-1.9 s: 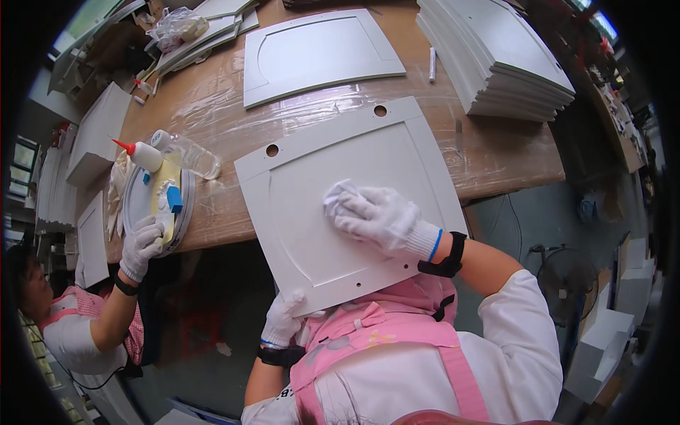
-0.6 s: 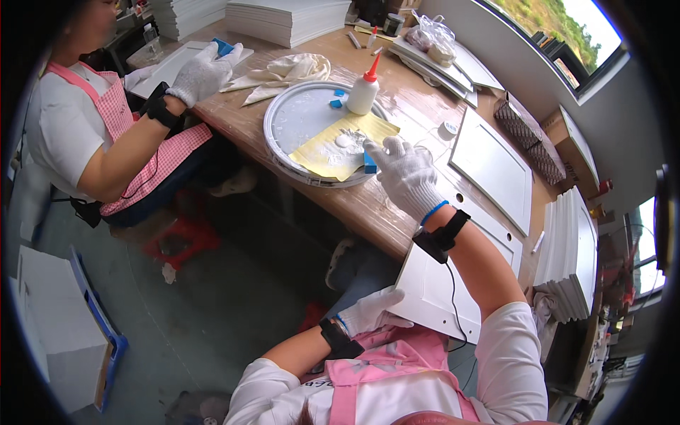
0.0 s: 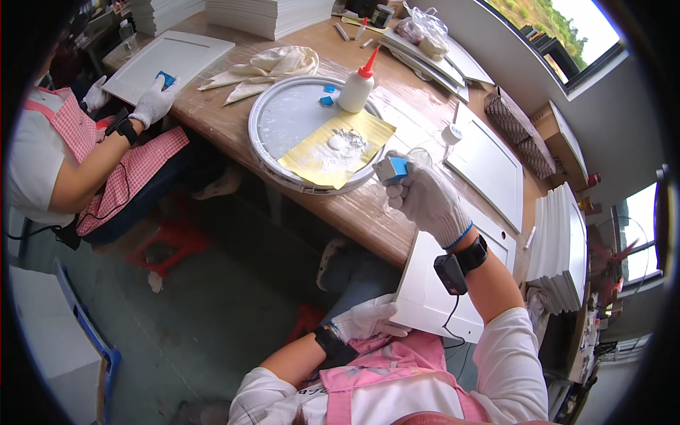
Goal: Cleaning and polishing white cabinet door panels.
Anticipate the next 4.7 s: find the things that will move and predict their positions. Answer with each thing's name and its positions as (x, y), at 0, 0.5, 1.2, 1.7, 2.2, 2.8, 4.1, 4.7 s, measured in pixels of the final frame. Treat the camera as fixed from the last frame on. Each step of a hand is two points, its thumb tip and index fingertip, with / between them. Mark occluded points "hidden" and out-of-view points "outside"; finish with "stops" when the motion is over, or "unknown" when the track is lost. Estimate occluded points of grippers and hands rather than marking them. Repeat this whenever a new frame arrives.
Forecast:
blue applicator block: (393, 169) (396, 178) (458, 290) (449, 294) (436, 290) stops
right hand: (405, 161)/(387, 158) (405, 170)/(390, 178) (478, 279)/(468, 270) (451, 301)/(455, 277) (438, 302)/(440, 276) (438, 304)/(437, 278) (436, 305)/(435, 276) (438, 304)/(436, 282)

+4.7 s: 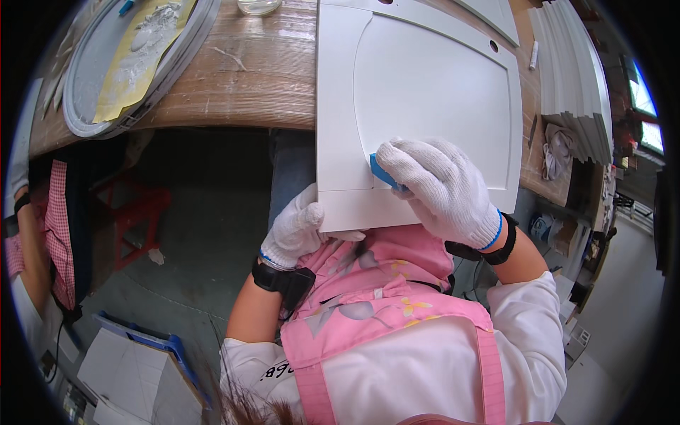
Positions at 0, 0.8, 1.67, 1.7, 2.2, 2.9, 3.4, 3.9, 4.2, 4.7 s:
white cabinet door panel with hinge holes: (421, 115) (421, 116) (421, 115) (421, 116) (421, 115) (425, 103) (419, 141) (416, 126) (413, 126) (422, 127)
blue applicator block: (387, 171) (387, 168) (392, 175) (394, 177) (383, 185) (404, 167) (189, 19) (141, 24) (145, 23) outside
right hand: (403, 184)/(381, 151) (404, 186)/(383, 153) (407, 199)/(387, 169) (409, 199)/(391, 169) (406, 212)/(384, 184) (418, 186)/(409, 148) (197, 26)/outside (145, 23)/(123, 12) (148, 22)/(126, 12) outside

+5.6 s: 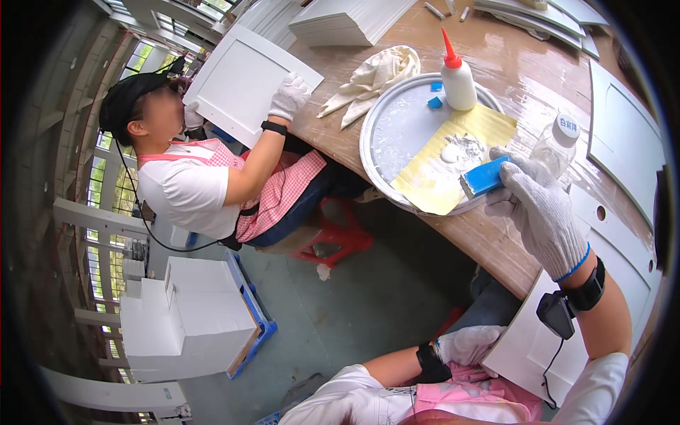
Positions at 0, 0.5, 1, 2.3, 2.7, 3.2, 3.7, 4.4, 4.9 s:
blue applicator block: (487, 176) (502, 201) (533, 242) (538, 357) (533, 355) (535, 355) (536, 352) (560, 346) (543, 343)
right hand: (505, 163)/(489, 158) (521, 187)/(500, 179) (551, 230)/(534, 212) (536, 371)/(545, 348) (533, 371)/(537, 349) (534, 372)/(539, 350) (535, 368)/(540, 347) (557, 355)/(577, 329) (543, 355)/(550, 335)

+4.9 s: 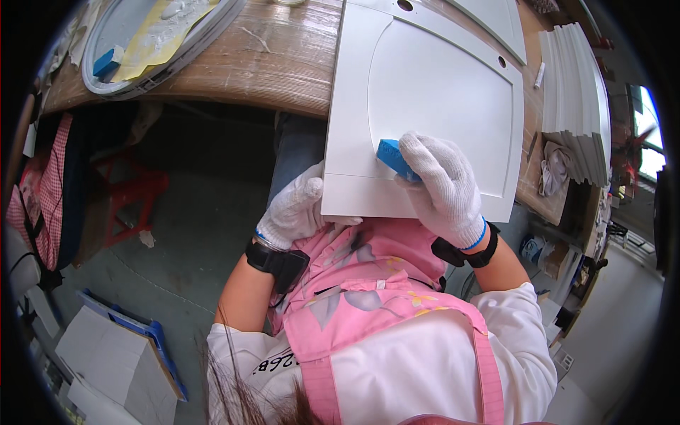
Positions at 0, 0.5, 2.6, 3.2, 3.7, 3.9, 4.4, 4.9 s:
blue applicator block: (397, 159) (399, 161) (448, 153) (394, 179) (386, 176) (382, 176) (391, 167) (383, 156)
right hand: (408, 175)/(401, 142) (409, 178)/(400, 145) (455, 161)/(461, 128) (412, 199)/(397, 170) (406, 203)/(386, 169) (404, 198)/(383, 165) (412, 185)/(392, 147) (401, 173)/(384, 141)

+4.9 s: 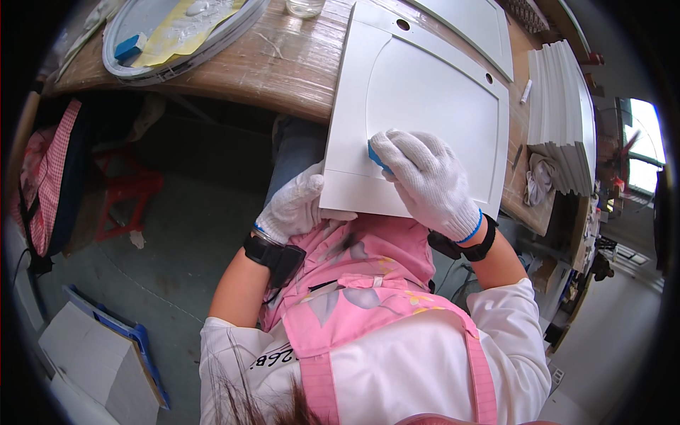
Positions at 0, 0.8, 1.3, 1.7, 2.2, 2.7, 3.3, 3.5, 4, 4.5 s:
blue applicator block: (378, 155) (377, 156) (412, 162) (446, 97) (409, 36) (400, 37) (396, 40) (415, 30) (425, 38) (412, 37)
left hand: (317, 175)/(348, 157) (318, 175)/(348, 158) (315, 176)/(348, 163) (313, 175)/(343, 164) (313, 184)/(348, 174) (315, 185)/(350, 175) unknown
right hand: (394, 172)/(380, 141) (397, 176)/(379, 143) (414, 178)/(420, 133) (448, 106)/(457, 75) (415, 46)/(414, 14) (412, 48)/(402, 14) (413, 52)/(397, 17) (420, 36)/(415, 10) (435, 28)/(430, 34) (400, 41)/(419, 27)

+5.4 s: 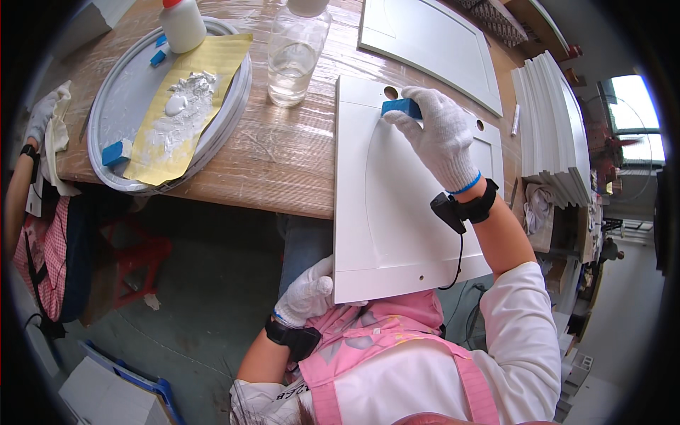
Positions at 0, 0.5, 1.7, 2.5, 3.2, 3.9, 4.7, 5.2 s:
white cabinet door panel with hinge holes: (420, 191) (420, 191) (420, 191) (420, 191) (412, 200) (397, 185) stops
blue applicator block: (401, 108) (403, 108) (402, 107) (401, 108) (429, 102) (513, 255) (501, 255) (497, 254)
left hand: (327, 280)/(358, 252) (327, 280)/(359, 252) (327, 281)/(359, 253) (326, 281)/(360, 253) (324, 282)/(354, 255) (274, 247)/(307, 233) (266, 249)/(302, 230) (264, 250)/(302, 231)
right hand: (388, 116)/(406, 96) (390, 116)/(408, 98) (390, 114)/(408, 93) (390, 117)/(407, 95) (418, 107)/(437, 96) (531, 245)/(520, 237) (495, 264)/(511, 242) (492, 264)/(505, 242)

